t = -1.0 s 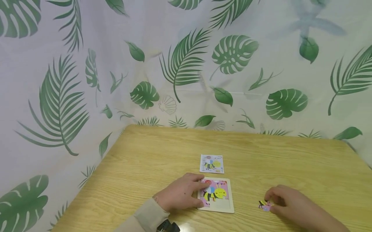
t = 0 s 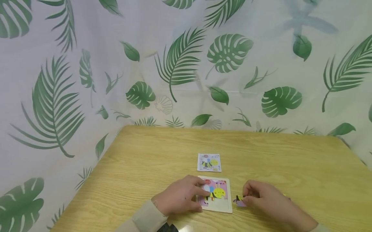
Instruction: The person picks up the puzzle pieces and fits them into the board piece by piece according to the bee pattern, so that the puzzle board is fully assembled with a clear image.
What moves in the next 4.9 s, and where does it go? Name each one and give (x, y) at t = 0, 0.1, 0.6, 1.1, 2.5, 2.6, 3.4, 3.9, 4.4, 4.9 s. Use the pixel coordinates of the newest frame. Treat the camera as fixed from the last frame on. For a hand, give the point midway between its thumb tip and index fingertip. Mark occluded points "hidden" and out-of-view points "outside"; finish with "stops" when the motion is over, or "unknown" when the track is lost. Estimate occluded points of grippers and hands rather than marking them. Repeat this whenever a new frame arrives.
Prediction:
pink puzzle piece with bee stripes and legs: (239, 202) (231, 201) (213, 201) stops
right hand: (243, 191) (236, 190) (221, 191) (219, 192) (220, 189) (221, 190) (222, 191) (223, 191) (220, 190) (220, 189)

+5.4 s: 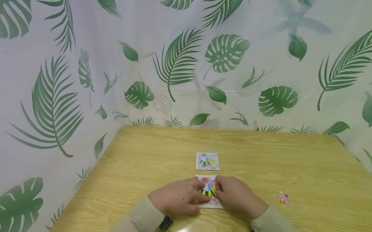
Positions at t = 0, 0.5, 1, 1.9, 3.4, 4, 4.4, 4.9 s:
pink puzzle piece with orange honey pot: (283, 198) (283, 198) (283, 198) (282, 196) (252, 196) (228, 199) (222, 200) (220, 201)
right hand: (219, 186) (227, 185) (262, 179) (277, 187) (251, 183) (229, 184) (223, 185) (223, 187)

